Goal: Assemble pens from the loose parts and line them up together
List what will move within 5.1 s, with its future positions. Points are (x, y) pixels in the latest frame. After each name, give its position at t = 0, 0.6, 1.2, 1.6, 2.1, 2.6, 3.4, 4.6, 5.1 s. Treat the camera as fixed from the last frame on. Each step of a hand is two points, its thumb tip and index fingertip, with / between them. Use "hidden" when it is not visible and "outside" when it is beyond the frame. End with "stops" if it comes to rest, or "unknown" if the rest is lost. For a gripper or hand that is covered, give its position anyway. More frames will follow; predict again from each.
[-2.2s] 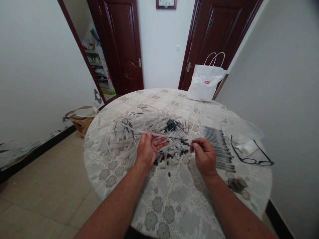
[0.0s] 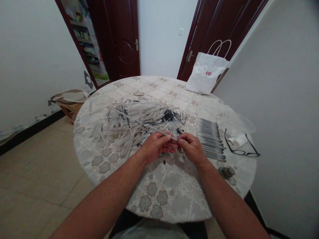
translucent pen barrel: (167, 135) (157, 128) (161, 130) (162, 131) (162, 132) (164, 132) (165, 132) (166, 134) (175, 133)
small black pen end plug: hidden (179, 141) (177, 134) (175, 135) (174, 136) (176, 136) hidden hidden hidden
left hand: (171, 136)/(172, 137) (162, 129)/(162, 128) (166, 131)/(165, 129) (169, 134)/(169, 132) (172, 136)/(170, 133) (171, 135)/(170, 133) (172, 137)/(171, 135) (173, 137)/(172, 137) (166, 133)/(167, 134)
right hand: (179, 139)/(179, 141) (180, 145)/(179, 144) (179, 138)/(179, 135) (176, 139)/(176, 136) (177, 139)/(176, 137) (178, 140)/(178, 136) (177, 140)/(176, 138) (179, 140)/(178, 146) (187, 135)/(185, 132)

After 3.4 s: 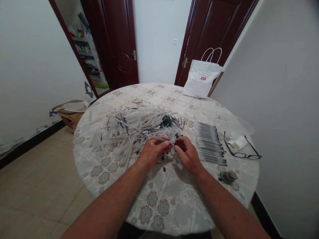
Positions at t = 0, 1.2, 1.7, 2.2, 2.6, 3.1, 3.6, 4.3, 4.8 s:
translucent pen barrel: (163, 138) (164, 140) (174, 139) (181, 132) (179, 129) (170, 136) (169, 137) (172, 140) (207, 147)
translucent pen cap: hidden hidden hidden hidden hidden (154, 126) (157, 129) (166, 136) hidden
left hand: (170, 143)/(169, 141) (171, 143)/(171, 143) (165, 139)/(166, 141) (170, 159)/(171, 159) (172, 155)/(173, 151) (152, 126)/(149, 125) (155, 129)/(153, 129) (166, 136)/(164, 135) (164, 135)/(165, 138)
right hand: (176, 146)/(175, 144) (177, 146)/(177, 152) (185, 140)/(183, 137) (189, 138)/(187, 135) (189, 139)/(186, 135) (179, 144)/(177, 142) (179, 145)/(176, 142) (177, 146)/(176, 147) (215, 150)/(214, 151)

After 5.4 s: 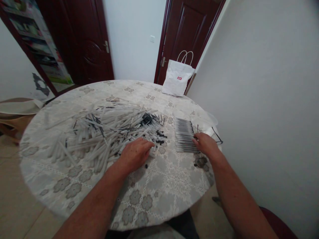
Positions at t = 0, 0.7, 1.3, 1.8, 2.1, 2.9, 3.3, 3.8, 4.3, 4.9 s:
translucent pen barrel: hidden hidden (145, 135) (131, 133) (131, 131) (132, 129) (127, 129) (129, 128) (131, 128) (133, 129)
thin black ink refill: hidden hidden hidden hidden hidden (155, 125) (157, 125) (156, 127) (156, 127) (150, 129)
left hand: (148, 150)/(154, 148) (145, 152)/(151, 151) (146, 142)/(149, 133) (136, 132)/(134, 130) (134, 131)/(133, 129) (135, 130)/(133, 126) (133, 133)/(133, 126) (125, 126)/(129, 127) (126, 126)/(130, 127) (130, 127)/(134, 127)
right hand: (194, 140)/(195, 140) (196, 142)/(197, 141) (177, 138)/(176, 138) (158, 128)/(160, 127) (158, 129)/(159, 129) (166, 129)/(164, 129) (170, 126)/(168, 126) (171, 125)/(170, 128) (171, 126)/(170, 128) (163, 131)/(162, 130)

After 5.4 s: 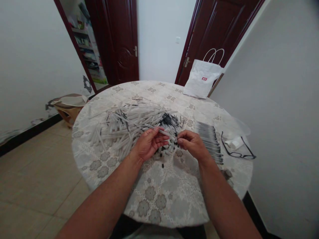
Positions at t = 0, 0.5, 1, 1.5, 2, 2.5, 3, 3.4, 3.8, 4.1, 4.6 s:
translucent pen barrel: (164, 133) (152, 126) (153, 126) (159, 130) (159, 130) (159, 130) stops
left hand: (158, 128)/(162, 130) (152, 124)/(155, 125) (152, 124)/(155, 125) (158, 127)/(160, 128) (160, 129)/(161, 128) (160, 129)/(162, 129) (162, 130)/(165, 130) stops
right hand: (177, 141)/(178, 140) (170, 154)/(167, 151) (163, 157)/(162, 157) (175, 134)/(174, 133) (173, 134)/(173, 133) (172, 136)/(172, 133) (175, 134)/(172, 142) (173, 135)/(172, 140) (174, 135)/(173, 140) (173, 136)/(173, 136) (174, 137)/(173, 137)

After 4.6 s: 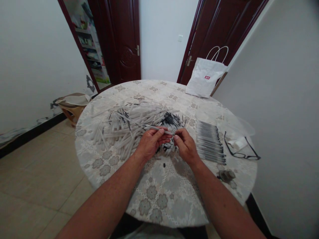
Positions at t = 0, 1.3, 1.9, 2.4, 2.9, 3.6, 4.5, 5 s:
translucent pen barrel: (163, 131) (181, 121) (164, 132) (164, 130) (164, 130) (209, 140) hidden hidden
translucent pen cap: hidden (166, 142) (149, 123) (152, 124) (156, 126) hidden hidden hidden
left hand: (165, 130)/(167, 130) (170, 145)/(171, 142) (146, 121)/(144, 121) (151, 122)/(150, 123) (155, 122)/(152, 122) (159, 127)/(158, 127) (150, 124)/(150, 126) (143, 122)/(148, 126)
right hand: (176, 136)/(175, 136) (190, 131)/(187, 128) (174, 140)/(171, 138) (173, 140)/(170, 136) (173, 137)/(172, 139) (210, 144)/(209, 144) (199, 142)/(196, 142) (172, 133)/(168, 130)

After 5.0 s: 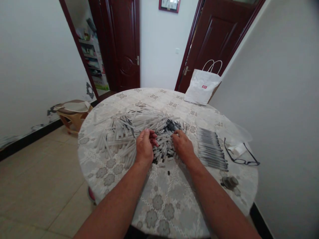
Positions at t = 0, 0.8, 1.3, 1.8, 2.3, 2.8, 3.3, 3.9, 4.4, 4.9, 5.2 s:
translucent pen barrel: hidden (153, 129) (156, 131) (149, 129) (154, 130) (167, 137) (158, 132) (158, 132) (158, 133) (162, 135) (162, 135)
thin black ink refill: hidden (179, 131) (176, 137) (170, 138) (170, 141) hidden hidden hidden hidden hidden hidden
small black pen end plug: (168, 173) (168, 173) (168, 173) (168, 173) (168, 173) (168, 173) (168, 173) (171, 155) (174, 140) stops
left hand: (149, 130)/(153, 133) (163, 133)/(163, 135) (162, 132)/(160, 133) (153, 128)/(154, 131) (163, 132)/(162, 134) (173, 139)/(173, 140) (160, 132)/(160, 131) (161, 133)/(160, 130) (164, 135)/(163, 132) (168, 137)/(168, 135) (169, 137)/(169, 136)
right hand: (175, 139)/(171, 137) (185, 136)/(181, 134) (183, 143)/(184, 144) (179, 145)/(179, 148) (178, 146)/(178, 149) (179, 145)/(178, 144) (188, 150)/(185, 149) (172, 174)/(170, 170) (175, 143)/(175, 141) (175, 139)/(176, 137) (175, 140)/(175, 138)

